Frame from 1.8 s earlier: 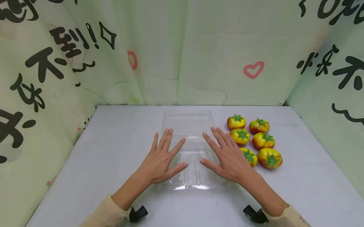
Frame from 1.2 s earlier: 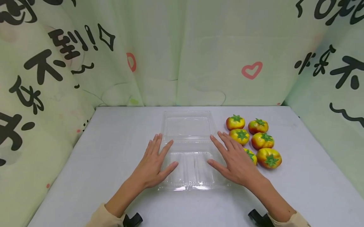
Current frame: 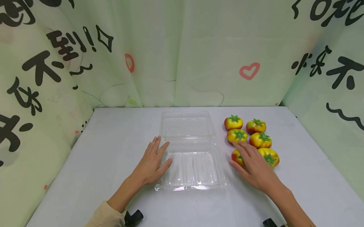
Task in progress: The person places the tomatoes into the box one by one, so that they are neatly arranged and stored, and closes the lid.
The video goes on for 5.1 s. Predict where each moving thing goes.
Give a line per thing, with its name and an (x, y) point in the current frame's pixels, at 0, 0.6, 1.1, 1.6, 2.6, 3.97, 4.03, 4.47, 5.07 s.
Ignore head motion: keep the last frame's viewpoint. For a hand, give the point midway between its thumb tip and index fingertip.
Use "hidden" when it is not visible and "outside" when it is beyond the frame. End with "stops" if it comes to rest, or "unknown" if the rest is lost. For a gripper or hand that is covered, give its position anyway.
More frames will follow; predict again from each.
red and yellow tomato: (240, 158) (240, 158) (241, 158) (240, 157) (237, 152) (222, 142) (222, 142) (215, 141) (205, 139)
right hand: (235, 153) (239, 158) (239, 158) (240, 158) (238, 154) (223, 145) (222, 145) (217, 143) (206, 140)

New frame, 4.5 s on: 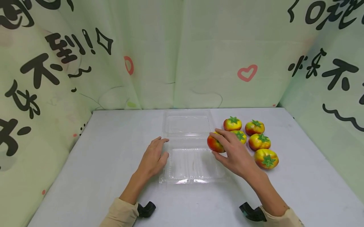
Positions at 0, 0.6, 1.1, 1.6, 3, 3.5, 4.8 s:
red and yellow tomato: (217, 143) (207, 141) (199, 141) (192, 144) (179, 148) (176, 150) (175, 151)
right hand: (217, 144) (206, 141) (198, 143) (192, 144) (180, 148) (178, 148) (187, 145)

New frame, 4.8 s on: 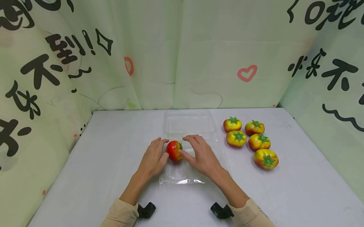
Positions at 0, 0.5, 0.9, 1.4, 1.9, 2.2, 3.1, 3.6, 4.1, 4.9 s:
right hand: (186, 145) (194, 141) (199, 138) (207, 134) (213, 131) (217, 130) (232, 127) (235, 130) (235, 133) (238, 136)

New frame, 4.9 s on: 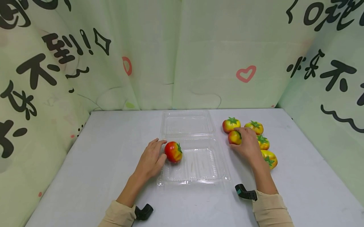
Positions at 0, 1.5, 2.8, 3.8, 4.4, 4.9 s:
red and yellow tomato: (236, 137) (232, 133) (215, 137) (201, 144) (193, 150) (186, 155)
right hand: (237, 137) (234, 133) (217, 136) (203, 144) (194, 149) (188, 155)

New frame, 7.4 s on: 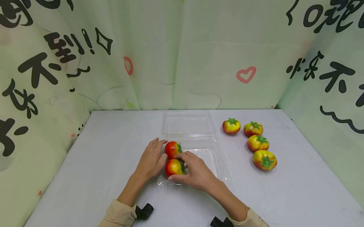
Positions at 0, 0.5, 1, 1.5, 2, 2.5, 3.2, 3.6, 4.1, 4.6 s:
right hand: (176, 167) (180, 163) (187, 157) (195, 151) (203, 145) (208, 141) (213, 138) (215, 136) (219, 134) (222, 133)

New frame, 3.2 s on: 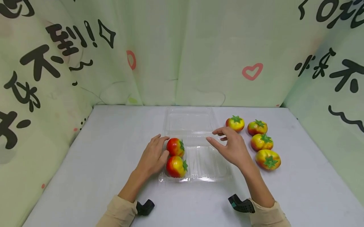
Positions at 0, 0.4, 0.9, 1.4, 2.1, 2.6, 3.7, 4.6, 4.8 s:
right hand: (216, 137) (218, 134) (222, 133) (226, 132) (229, 127) (231, 123) (235, 122) (237, 124) (237, 124)

